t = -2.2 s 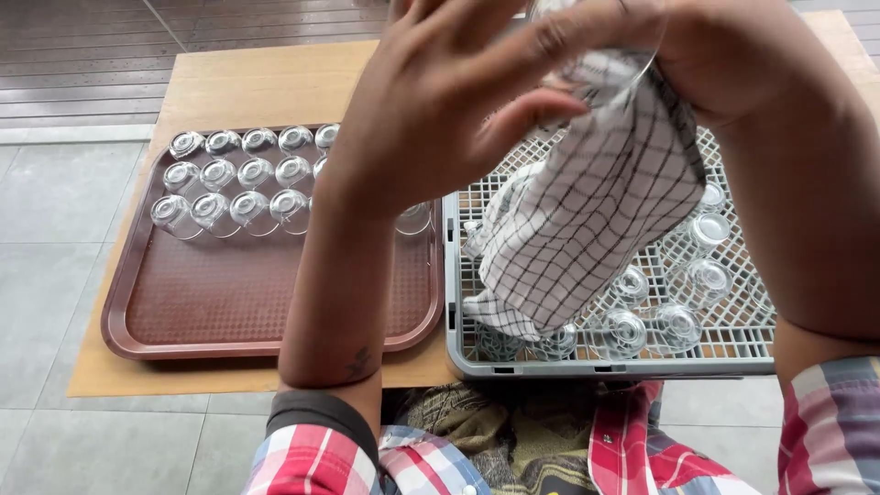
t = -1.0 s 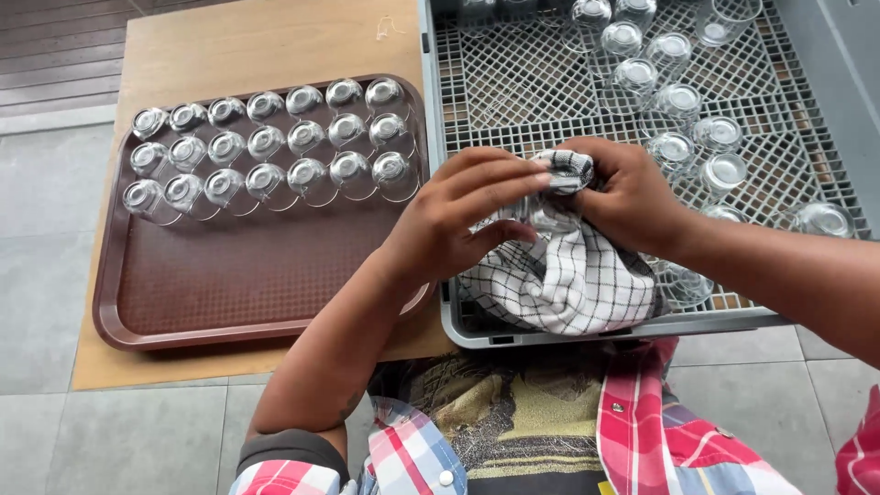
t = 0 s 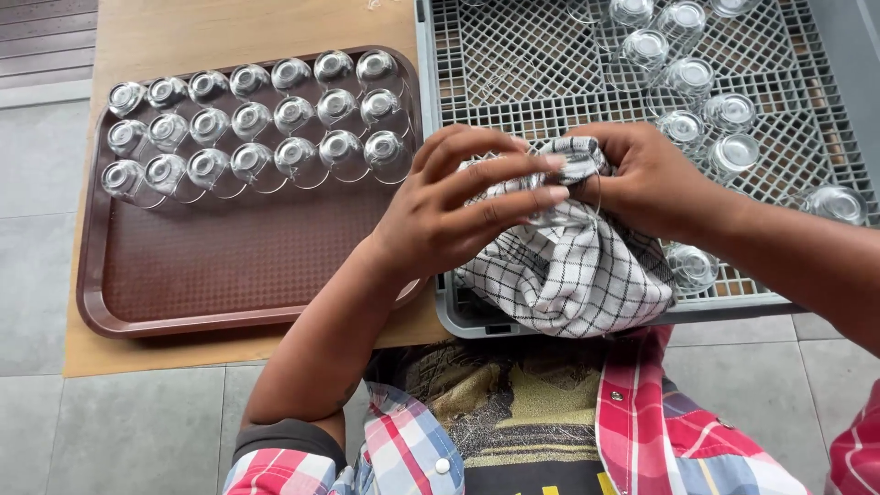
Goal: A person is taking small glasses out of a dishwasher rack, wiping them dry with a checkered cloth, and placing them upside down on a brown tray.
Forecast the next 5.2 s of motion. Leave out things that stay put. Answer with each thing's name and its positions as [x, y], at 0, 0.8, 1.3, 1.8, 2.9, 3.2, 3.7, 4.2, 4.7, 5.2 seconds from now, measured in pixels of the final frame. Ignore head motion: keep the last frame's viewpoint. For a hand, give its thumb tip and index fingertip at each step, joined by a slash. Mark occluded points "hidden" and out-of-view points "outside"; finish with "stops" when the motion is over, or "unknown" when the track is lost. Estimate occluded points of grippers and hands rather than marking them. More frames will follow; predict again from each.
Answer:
white checkered cloth: [577, 268] [571, 255] [557, 238] [565, 243] [583, 236] [585, 229] [563, 237] [565, 239] [535, 242] [574, 233]
small clear glass: [557, 199] [553, 196] [536, 200] [554, 206] [527, 156] [515, 136] [526, 154] [541, 167] [511, 154] [528, 183]
left hand: [526, 199]/[557, 190] [549, 240]/[533, 161] [526, 241]/[511, 175] [526, 242]/[534, 161] [512, 195]/[496, 123] [505, 171]/[482, 99] [505, 192]/[494, 123] [518, 215]/[506, 138] [492, 194]/[481, 118] [515, 213]/[510, 145]
right hand: [554, 188]/[558, 185] [556, 171]/[567, 127] [568, 214]/[570, 182] [561, 196]/[566, 164] [597, 142]/[589, 116] [614, 167]/[604, 128] [569, 161]/[592, 134] [581, 149]/[598, 137] [561, 241]/[530, 143] [629, 208]/[582, 166]

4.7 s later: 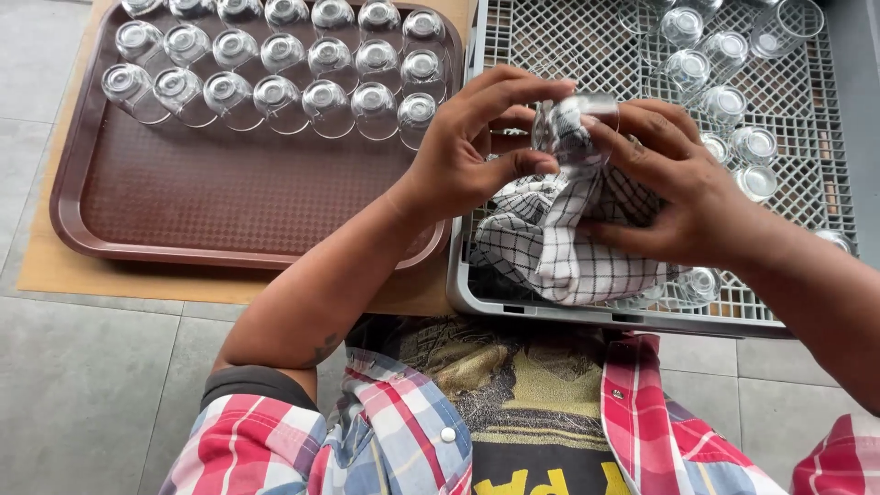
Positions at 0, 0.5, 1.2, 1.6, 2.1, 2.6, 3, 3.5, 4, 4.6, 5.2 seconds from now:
white checkered cloth: [571, 227] [605, 226] [586, 201] [589, 204] [598, 250] [599, 257] [597, 249] [587, 251] [607, 249] [606, 227] [590, 218]
small clear glass: [575, 132] [593, 162] [586, 157] [593, 198] [596, 197] [600, 208] [600, 199] [601, 203] [601, 202] [600, 170] [592, 160]
left hand: [555, 167]/[564, 86] [568, 192]/[587, 120] [562, 189]/[572, 121] [568, 232]/[563, 198] [581, 218]/[609, 170] [572, 212]/[619, 193] [581, 206]/[624, 186] [590, 210]/[631, 188] [593, 238]/[622, 159] [584, 199]/[592, 133] [583, 189]/[587, 132]
right hand: [593, 232]/[592, 126] [664, 211]/[627, 162] [629, 182]/[605, 147] [621, 210]/[587, 186] [602, 177]/[601, 184] [588, 197]/[587, 215] [610, 183]/[616, 183] [624, 188]/[602, 133] [623, 173]/[635, 185] [652, 146]/[671, 181] [615, 202]/[632, 156]

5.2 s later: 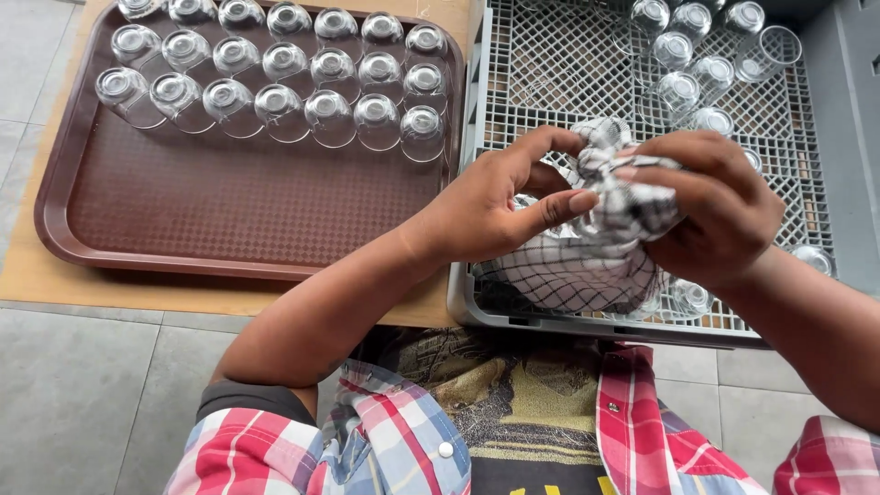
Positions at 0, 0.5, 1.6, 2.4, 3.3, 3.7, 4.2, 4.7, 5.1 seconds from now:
white checkered cloth: [591, 234] [585, 242] [586, 247] [595, 240] [592, 238] [583, 238] [596, 238] [606, 241] [686, 222]
small clear glass: [594, 179] [588, 188] [588, 187] [594, 180] [594, 175] [567, 159] [429, 86] [415, 174] [409, 169]
left hand: [587, 206]/[588, 151] [588, 215]/[591, 134] [593, 208]/[595, 142] [591, 216]/[589, 123] [595, 214]/[578, 112] [552, 146]/[550, 77] [457, 121]/[432, 50] [433, 204]/[417, 135] [483, 198]/[492, 131]
right hand: [615, 219]/[631, 176] [617, 238]/[602, 186] [601, 208]/[605, 170] [610, 182]/[625, 152] [609, 184]/[623, 151] [622, 249]/[606, 251] [688, 273]/[634, 211] [677, 282]/[635, 209] [716, 180]/[701, 152]

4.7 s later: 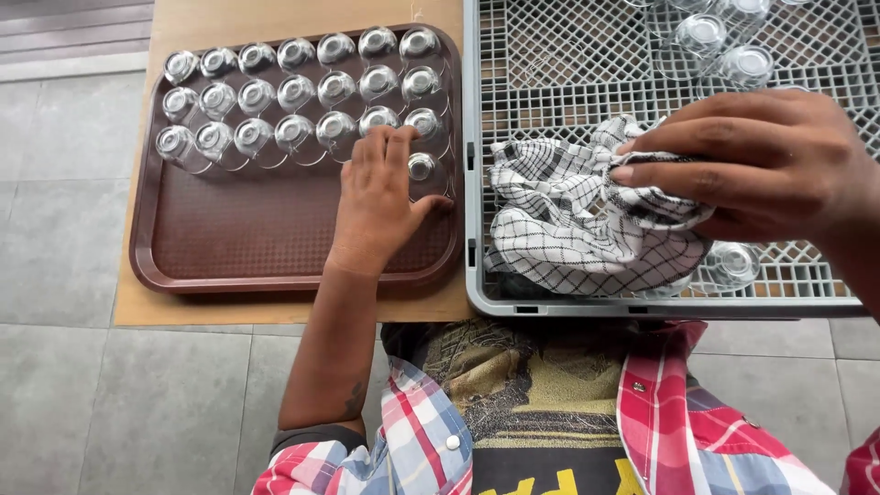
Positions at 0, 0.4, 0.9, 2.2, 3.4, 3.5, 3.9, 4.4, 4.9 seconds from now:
white checkered cloth: [598, 220] [720, 183] [736, 134] [636, 117] [659, 116] [680, 101] [592, 159] [627, 172] [627, 191]
small clear glass: hidden [583, 276] [583, 276] [567, 96] [570, 108] [571, 107] [562, 146] [586, 152] [599, 133]
left hand: [444, 202]/[415, 138] [471, 193]/[471, 126] [544, 233]/[636, 269] [585, 146]/[559, 61] [584, 152]/[565, 73] [584, 154]/[566, 72] [564, 187]/[573, 134] [596, 187]/[586, 109] [580, 144]/[617, 119]
right hand: [680, 255]/[626, 182] [749, 130]/[730, 101] [767, 141]/[707, 106] [691, 56]/[703, 19] [695, 50]/[764, 17] outside [644, 153]/[583, 122] [637, 119]/[626, 101] [643, 115]/[644, 96]

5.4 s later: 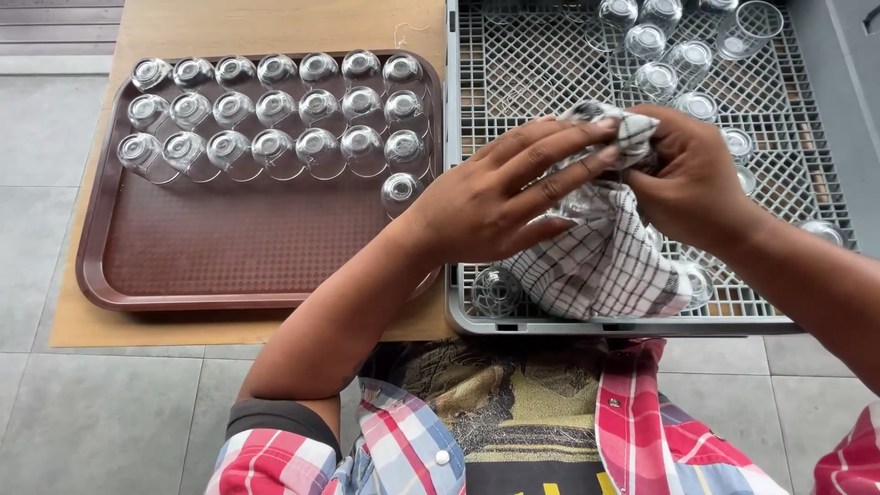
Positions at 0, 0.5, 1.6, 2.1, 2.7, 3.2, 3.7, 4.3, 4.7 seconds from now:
white checkered cloth: [605, 241] [601, 235] [611, 220] [606, 226] [609, 229] [614, 226] [596, 223] stops
small clear glass: [584, 186] [590, 174] [593, 169] [593, 173] [587, 173] [601, 174] [586, 173] [574, 164] [571, 175]
left hand: [577, 228]/[606, 159] [579, 202]/[610, 167] [587, 217]/[601, 153] [586, 207]/[595, 160] [582, 192]/[594, 151] [569, 190]/[603, 172] [570, 210]/[593, 174] [572, 200]/[576, 131] [575, 215]/[575, 139]
right hand: [608, 163]/[597, 147] [622, 152]/[613, 131] [615, 157]/[596, 130] [607, 168]/[622, 126] [608, 165]/[606, 129] [613, 162]/[592, 154] [592, 158]/[583, 137] [591, 161]/[597, 126] [589, 167]/[600, 113]

